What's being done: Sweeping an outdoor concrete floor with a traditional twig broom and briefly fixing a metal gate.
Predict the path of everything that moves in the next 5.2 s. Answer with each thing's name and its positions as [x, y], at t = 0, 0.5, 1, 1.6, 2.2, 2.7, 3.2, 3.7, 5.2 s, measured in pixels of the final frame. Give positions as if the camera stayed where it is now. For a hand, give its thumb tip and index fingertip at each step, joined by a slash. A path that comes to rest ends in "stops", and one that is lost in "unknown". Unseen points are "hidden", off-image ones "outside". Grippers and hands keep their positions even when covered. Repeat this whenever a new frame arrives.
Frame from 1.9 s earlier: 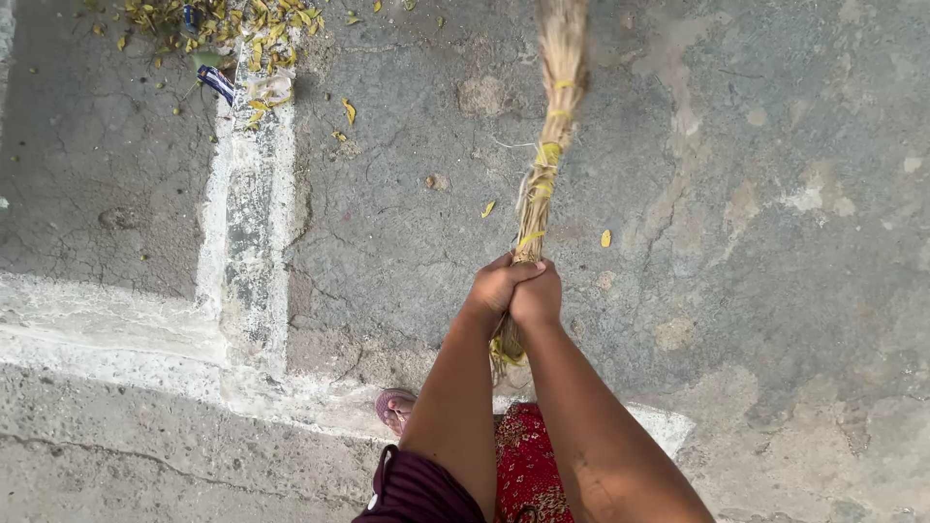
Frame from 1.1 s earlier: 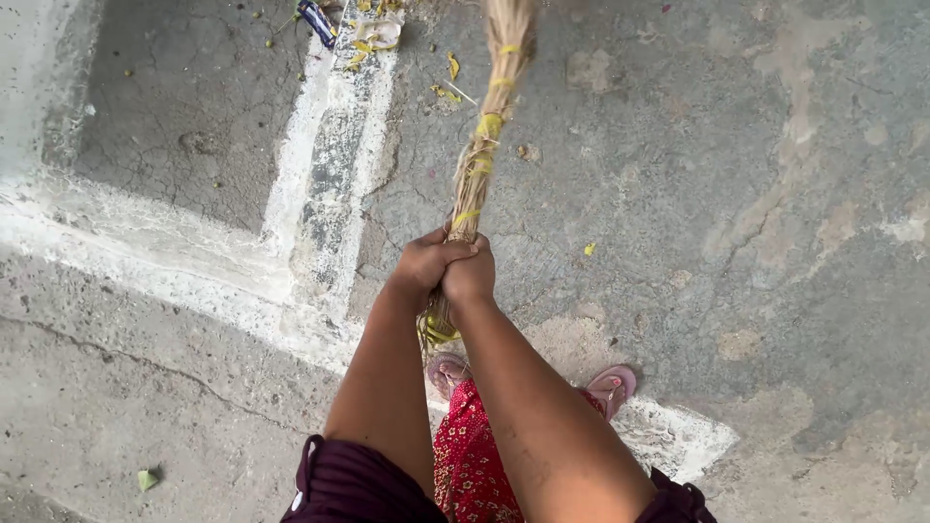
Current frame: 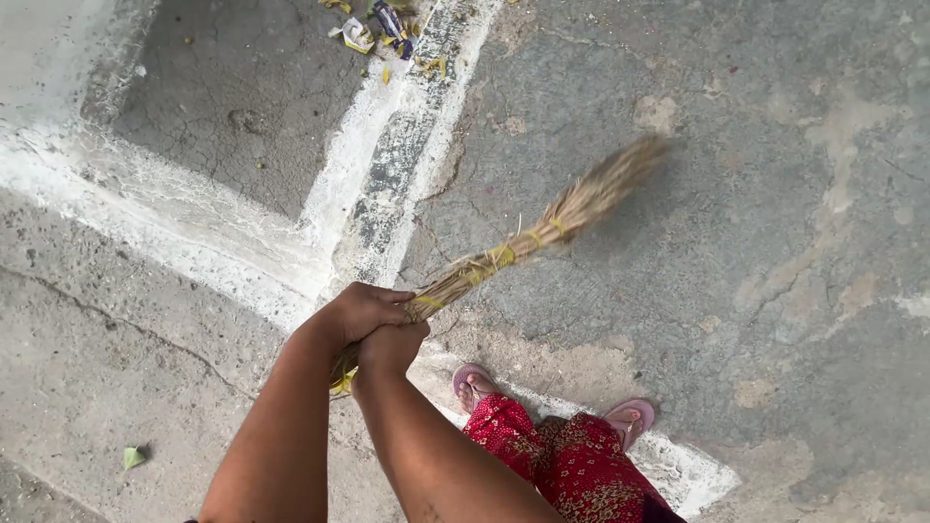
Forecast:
twig broom with yellow binding: [509, 253] [413, 145] [477, 91] [594, 88] [722, 134] outside outside outside outside
left hand: [405, 319]/[415, 303] [404, 235]/[392, 225] [472, 171]/[454, 183] [553, 162]/[562, 175] [648, 164]/[630, 179] [508, 48]/[494, 75] [424, 56]/[416, 95] outside outside
right hand: [388, 294]/[397, 290] [392, 239]/[382, 238] [469, 176]/[453, 180] [560, 160]/[570, 172] [632, 161]/[615, 164] [483, 66]/[472, 77] [415, 68]/[411, 87] outside/[485, 12] outside/[641, 26]

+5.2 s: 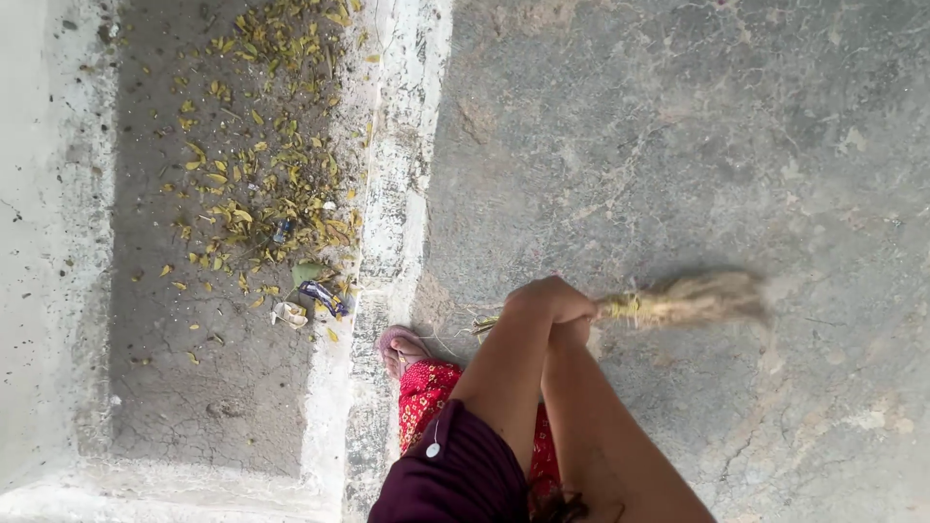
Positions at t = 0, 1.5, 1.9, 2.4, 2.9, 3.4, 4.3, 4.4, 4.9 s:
twig broom with yellow binding: [625, 307] [263, 140] [471, 127] outside outside [454, 149] [365, 335] [397, 324] [634, 280]
pile of dry yellow leaves: [262, 167] [231, 180] [259, 156] stops
left hand: [595, 318]/[567, 312] [282, 250]/[298, 262] [434, 212]/[440, 215] [612, 28]/[602, 49] [504, 28]/[504, 50] [499, 214]/[513, 229] [435, 361]/[447, 355] [449, 361]/[465, 358] [668, 359]/[640, 350]
right hand: [537, 290]/[539, 306] [273, 261]/[280, 265] [432, 210]/[427, 217] [599, 47]/[575, 58] [499, 71]/[487, 92] [505, 227]/[503, 245] [446, 365]/[446, 372] [458, 370]/[465, 375] [648, 357]/[630, 363]

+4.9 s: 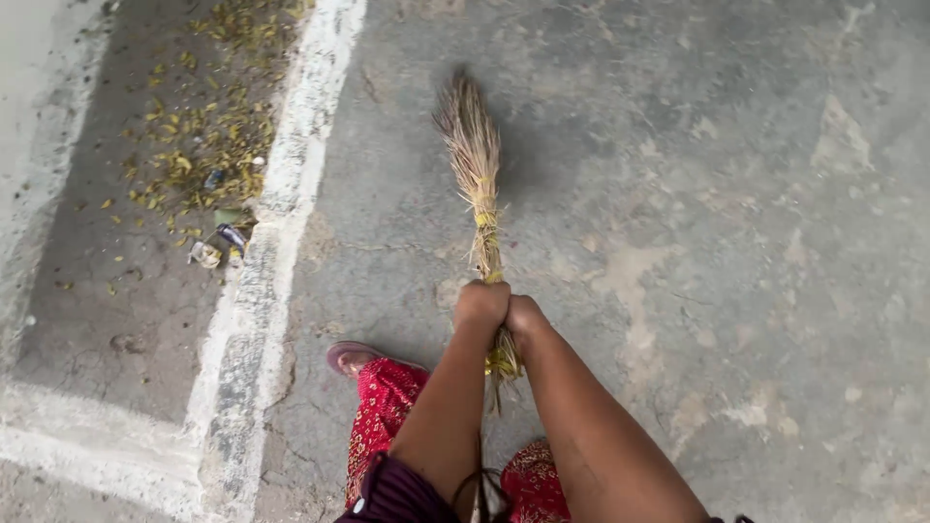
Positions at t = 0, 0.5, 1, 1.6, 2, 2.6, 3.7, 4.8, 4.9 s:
twig broom with yellow binding: [485, 225] [785, 386] [706, 284] [710, 216] outside [921, 381] [808, 384] outside outside
left hand: [498, 290]/[486, 291] [737, 442]/[716, 414] [727, 371]/[699, 352] [756, 283]/[716, 270] [888, 396]/[854, 369] [883, 443]/[842, 410] [851, 487]/[801, 428] outside outside/[889, 450]
right hand: [504, 309]/[490, 316] [701, 427]/[689, 413] [677, 376]/[659, 367] [690, 292]/[673, 290] [848, 382]/[821, 364] [838, 437]/[820, 421] [767, 470]/[753, 450] outside [906, 509]/[900, 467]

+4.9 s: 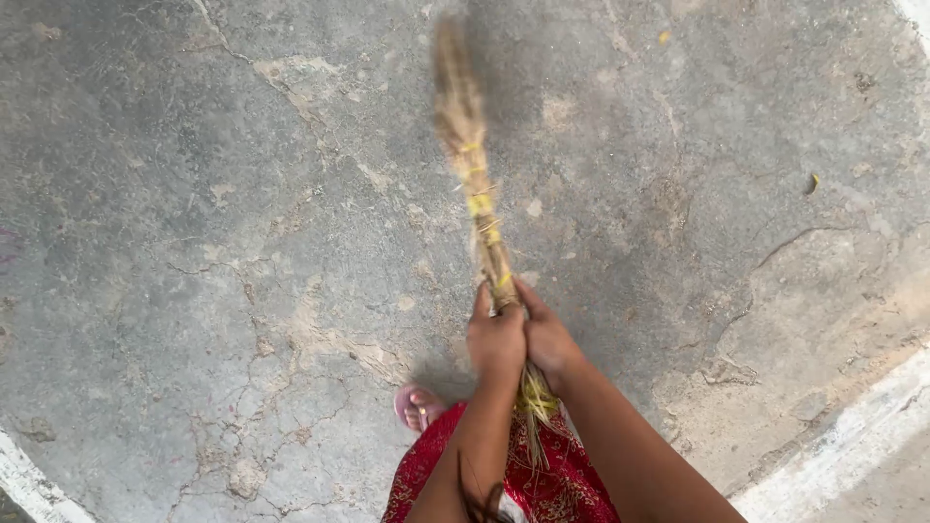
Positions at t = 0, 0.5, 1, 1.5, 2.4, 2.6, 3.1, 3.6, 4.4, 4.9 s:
twig broom with yellow binding: [481, 211] [404, 162] [307, 125] outside outside outside hidden hidden hidden hidden
left hand: [514, 305]/[484, 284] [429, 240]/[405, 213] [367, 153]/[347, 156] outside/[368, 20] unknown
right hand: [512, 324]/[509, 279] [430, 251]/[428, 227] [351, 165]/[337, 150] outside/[369, 3] unknown

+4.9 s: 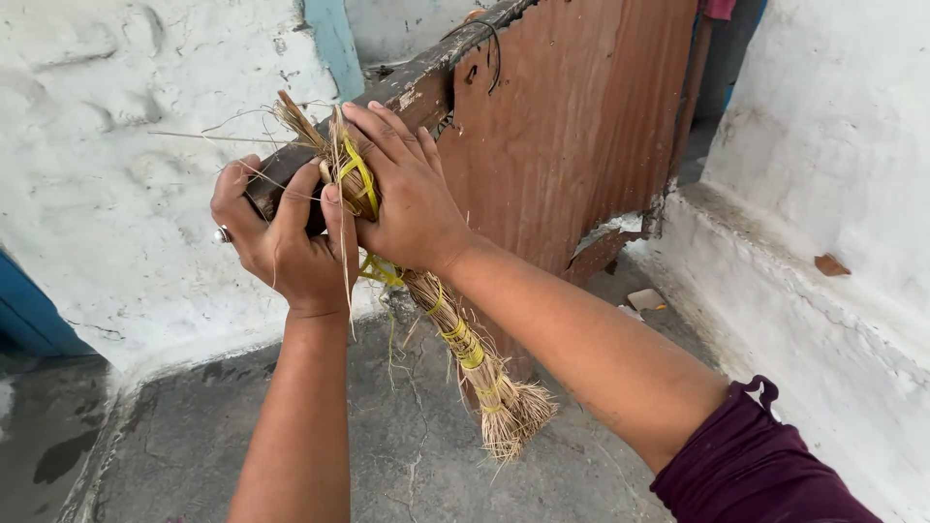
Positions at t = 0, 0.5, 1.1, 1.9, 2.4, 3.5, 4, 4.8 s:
twig broom with yellow binding: [429, 293] [304, 245] [237, 201] [208, 162] [196, 122] [210, 63] stops
rusty corrugated metal gate with wooden beam: [559, 153] [449, 142] [362, 110] [332, 82] [286, 74] [304, 49] [300, 59] [331, 73]
left hand: [336, 185]/[319, 175] [227, 151]/[216, 137] [188, 132]/[176, 127] [153, 97]/[154, 104] [169, 86]/[170, 87] [192, 47]/[193, 49] [201, 51]/[209, 55] [198, 51]/[199, 56]
right hand: [336, 199]/[341, 117] [236, 158]/[238, 97] [199, 148]/[192, 96] [183, 120]/[176, 79] [189, 100]/[186, 70] [212, 68]/[204, 41] [218, 68]/[217, 44] [223, 75]/[214, 45]

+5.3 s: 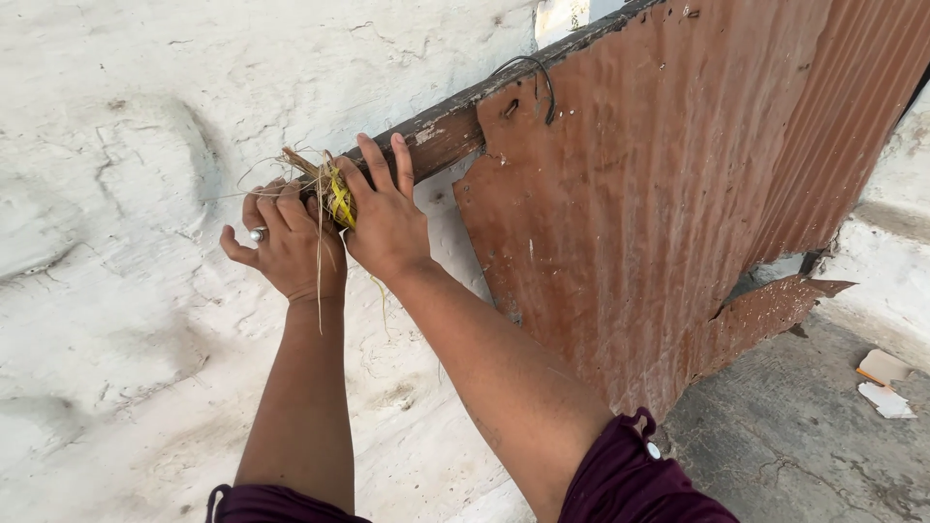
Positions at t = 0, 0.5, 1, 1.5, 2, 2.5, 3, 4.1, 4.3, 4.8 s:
twig broom with yellow binding: [337, 203] [497, 332] [621, 404] [706, 383] [743, 436] [799, 456] outside outside outside outside
rusty corrugated metal gate with wooden beam: [668, 196] [701, 208] [734, 236] [852, 241] [929, 241] outside outside [917, 399] stops
left hand: [307, 197]/[296, 192] [349, 201]/[310, 189] [505, 201]/[504, 142] [666, 208]/[685, 150] [736, 238]/[753, 174] [878, 292]/outside outside outside [915, 500]/outside outside
right hand: [359, 223]/[339, 160] [463, 270]/[482, 220] [557, 291]/[572, 253] [674, 277]/[698, 225] [723, 268]/[751, 227] [774, 301]/[803, 265] [878, 345]/[926, 291] outside outside outside

